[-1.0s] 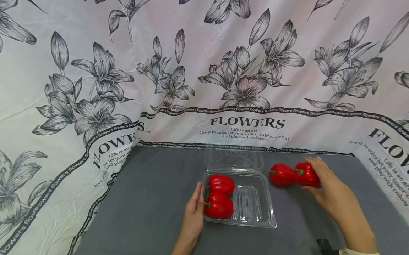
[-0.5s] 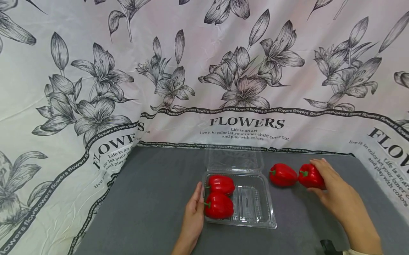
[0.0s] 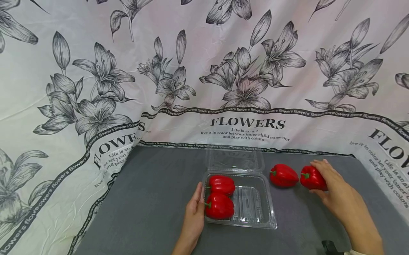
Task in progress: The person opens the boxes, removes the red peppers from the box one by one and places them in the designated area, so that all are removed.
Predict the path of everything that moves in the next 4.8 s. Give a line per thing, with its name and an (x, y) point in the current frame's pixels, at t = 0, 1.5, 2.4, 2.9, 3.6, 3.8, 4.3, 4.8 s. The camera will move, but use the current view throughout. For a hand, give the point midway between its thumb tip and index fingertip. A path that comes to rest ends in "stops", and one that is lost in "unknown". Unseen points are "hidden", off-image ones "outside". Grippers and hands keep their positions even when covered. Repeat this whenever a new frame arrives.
right hand: (313, 177) (312, 178) (313, 178) (313, 178) (316, 176) (317, 176) (316, 176) (302, 171)

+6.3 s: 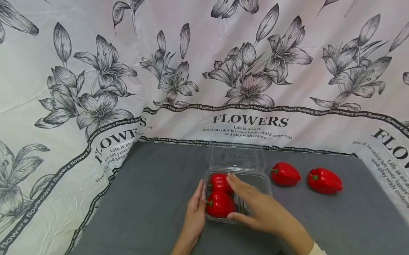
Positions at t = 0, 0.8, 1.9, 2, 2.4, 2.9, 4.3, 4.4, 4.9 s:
red bell pepper: (220, 204) (220, 204) (220, 204) (220, 204) (220, 203) (219, 203) (226, 197) (228, 195) (236, 191)
right hand: (231, 196) (219, 202) (218, 202) (218, 202) (219, 201) (219, 201) (226, 194) (227, 193) (234, 189)

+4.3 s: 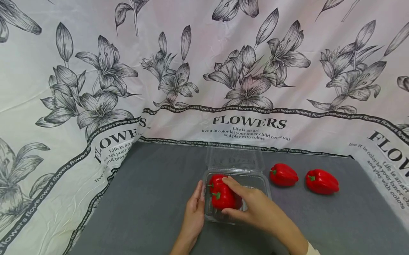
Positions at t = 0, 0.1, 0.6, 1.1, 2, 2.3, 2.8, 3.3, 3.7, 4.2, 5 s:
red bell pepper: (226, 198) (227, 196) (235, 192) (244, 189) (262, 184) (266, 184) (273, 184) (281, 185) (285, 186) (287, 189) (288, 195)
right hand: (226, 194) (227, 193) (234, 189) (243, 186) (259, 181) (264, 182) (271, 183) (279, 183) (284, 184) (285, 187) (285, 191)

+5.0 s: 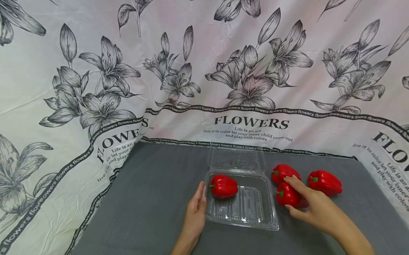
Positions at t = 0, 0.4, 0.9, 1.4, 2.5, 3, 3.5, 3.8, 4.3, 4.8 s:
right hand: (287, 192) (286, 195) (285, 198) (284, 197) (280, 192) (270, 189) (254, 186) (247, 186) (238, 186) (232, 187)

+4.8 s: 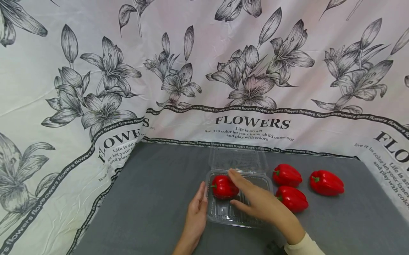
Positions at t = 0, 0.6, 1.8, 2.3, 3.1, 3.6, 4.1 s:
right hand: (233, 187) (227, 187) (225, 185) (224, 184) (225, 184) (225, 182) (230, 179)

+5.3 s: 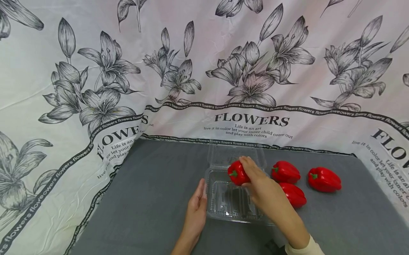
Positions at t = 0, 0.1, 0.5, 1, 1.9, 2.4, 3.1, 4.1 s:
red bell pepper: (240, 173) (242, 173) (248, 172) (258, 171) (271, 171) (280, 172) (292, 174) (312, 178)
right hand: (244, 172) (246, 172) (252, 172) (262, 170) (275, 170) (284, 171) (295, 171) (314, 174)

